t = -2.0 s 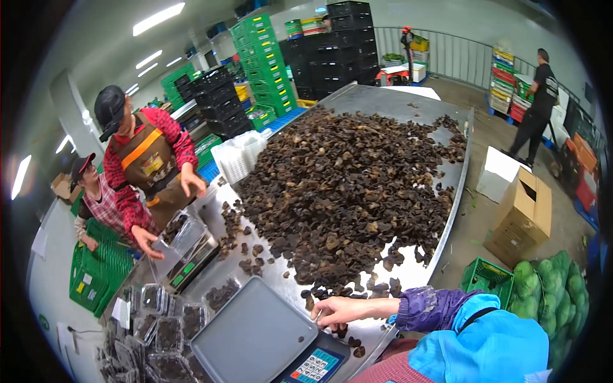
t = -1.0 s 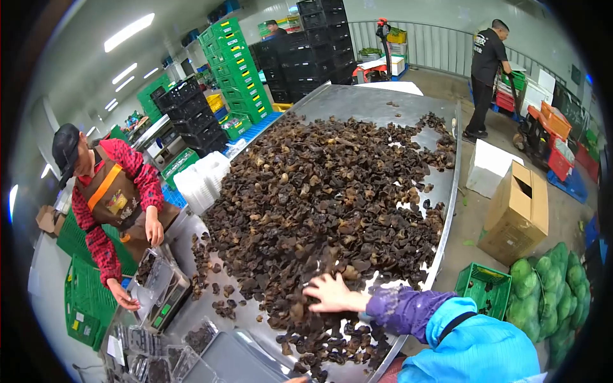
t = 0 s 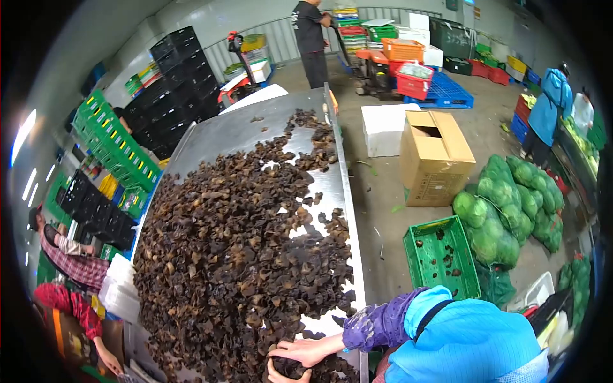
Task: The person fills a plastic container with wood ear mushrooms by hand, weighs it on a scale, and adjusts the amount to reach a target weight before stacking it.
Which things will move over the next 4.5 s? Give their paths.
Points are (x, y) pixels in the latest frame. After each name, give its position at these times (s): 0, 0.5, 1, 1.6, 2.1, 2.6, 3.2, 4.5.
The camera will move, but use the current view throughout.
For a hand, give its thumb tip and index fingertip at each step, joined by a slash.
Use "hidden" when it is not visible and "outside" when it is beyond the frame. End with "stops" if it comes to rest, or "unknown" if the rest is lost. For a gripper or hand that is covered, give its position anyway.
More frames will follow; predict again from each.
handful of wood ear mushrooms: (288, 366) (284, 372) outside outside outside outside outside outside
left hand: (310, 368)/(270, 360) (306, 372)/(266, 370) outside outside unknown
right hand: (301, 361)/(270, 354) (300, 379)/(270, 364) outside outside unknown

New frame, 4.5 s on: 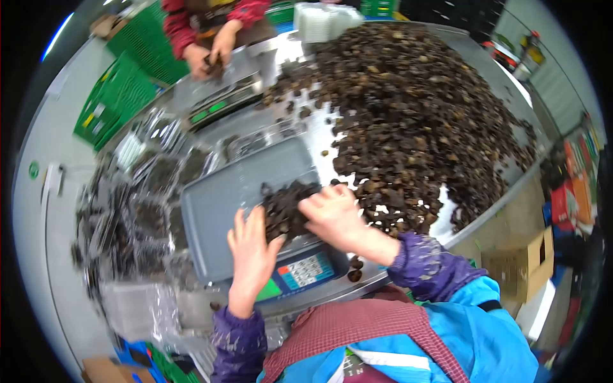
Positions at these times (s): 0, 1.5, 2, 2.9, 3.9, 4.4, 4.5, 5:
clear plastic clamshell container: (283, 196) (283, 196) (283, 206) (287, 215) hidden hidden hidden hidden
left hand: (278, 240)/(259, 210) (215, 189)/(192, 172) (207, 181)/(222, 173) (260, 254)/(240, 225) (88, 268)/(73, 263) unknown
right hand: (313, 224)/(312, 212) (365, 194)/(361, 188) (349, 205)/(345, 201) (338, 226)/(337, 207) (343, 227)/(339, 220) unknown

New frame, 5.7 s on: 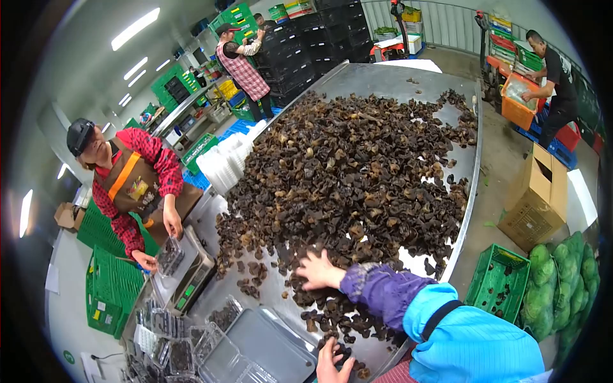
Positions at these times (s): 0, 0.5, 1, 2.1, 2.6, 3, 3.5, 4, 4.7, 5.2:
clear plastic clamshell container: (228, 362) (228, 362) (228, 362) (228, 362) (228, 362) (228, 362) (228, 362) (253, 370) outside (253, 373)
handful of wood ear mushrooms: hidden (354, 292) (353, 291) (237, 382) (256, 368) (256, 378) (256, 378) (256, 378) (254, 381) (257, 369)
left hand: (350, 361)/(332, 342) (363, 320)/(325, 295) (365, 302)/(342, 281) outside outside/(236, 370) outside outside (209, 363)/(204, 353) outside outside
right hand: (306, 287)/(300, 271) (372, 286)/(354, 258) (364, 301)/(344, 273) outside/(216, 377) (268, 376)/(248, 366) (287, 339)/(280, 327) (350, 308)/(345, 297) (313, 353)/(303, 341) (281, 366)/(288, 365) (284, 357)/(289, 358)

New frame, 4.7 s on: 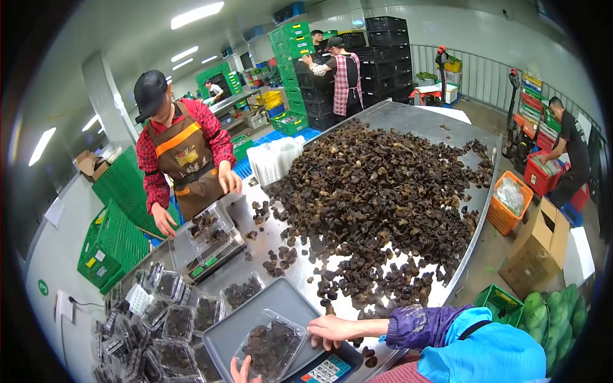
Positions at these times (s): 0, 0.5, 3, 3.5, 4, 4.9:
handful of wood ear mushrooms: (271, 349) (275, 337) hidden hidden hidden hidden
handful of wood ear mushrooms: hidden hidden hidden hidden (388, 310) (387, 296)

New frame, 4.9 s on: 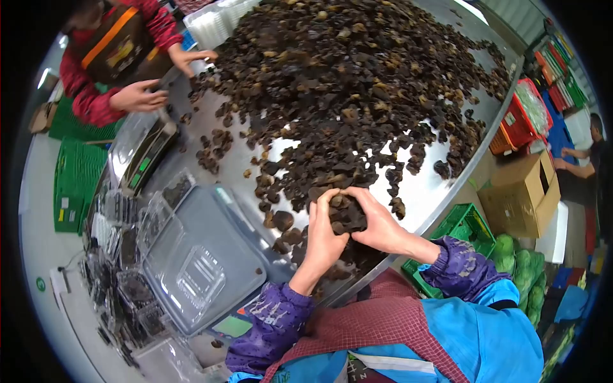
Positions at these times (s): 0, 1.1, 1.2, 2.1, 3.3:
handful of wood ear mushrooms: (345, 214) (194, 281) (193, 283) (200, 275) (200, 275)
left hand: (342, 230)/(334, 190) (187, 316)/(165, 299) (183, 317)/(161, 302) (170, 326)/(154, 315) (156, 274)/(138, 265)
right hand: (351, 231)/(344, 191) (195, 289)/(174, 276) (193, 289)/(180, 277) (238, 258)/(233, 251) (264, 239)/(257, 223)

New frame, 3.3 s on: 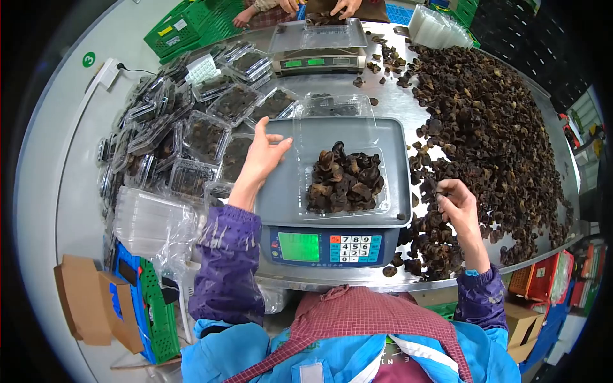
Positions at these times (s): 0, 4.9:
left hand: (290, 141)/(267, 119) (370, 270)/(371, 266)
right hand: (439, 198)/(440, 185) (469, 252)/(472, 249)

